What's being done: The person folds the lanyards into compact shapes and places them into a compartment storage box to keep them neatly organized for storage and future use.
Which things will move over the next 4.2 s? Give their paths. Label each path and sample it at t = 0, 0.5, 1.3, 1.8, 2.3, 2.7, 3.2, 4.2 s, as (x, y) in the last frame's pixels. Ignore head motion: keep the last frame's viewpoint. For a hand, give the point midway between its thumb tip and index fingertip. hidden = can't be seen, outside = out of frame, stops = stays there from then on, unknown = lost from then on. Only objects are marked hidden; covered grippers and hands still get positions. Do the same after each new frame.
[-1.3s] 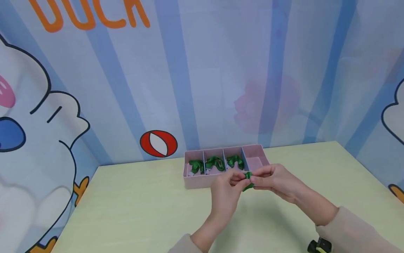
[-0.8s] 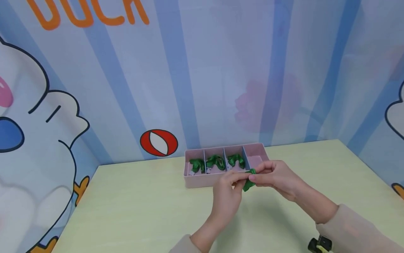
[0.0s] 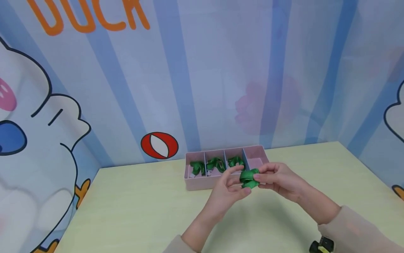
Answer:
green lanyard: (249, 179) (250, 178) (251, 187) (253, 185) (260, 180) (266, 174) (265, 162) (251, 156)
left hand: (242, 172) (241, 172) (245, 178) (244, 176) (202, 168) (184, 166) (187, 165) (188, 167)
right hand: (251, 171) (252, 172) (253, 180) (256, 178) (261, 175) (267, 168) (265, 157) (250, 155)

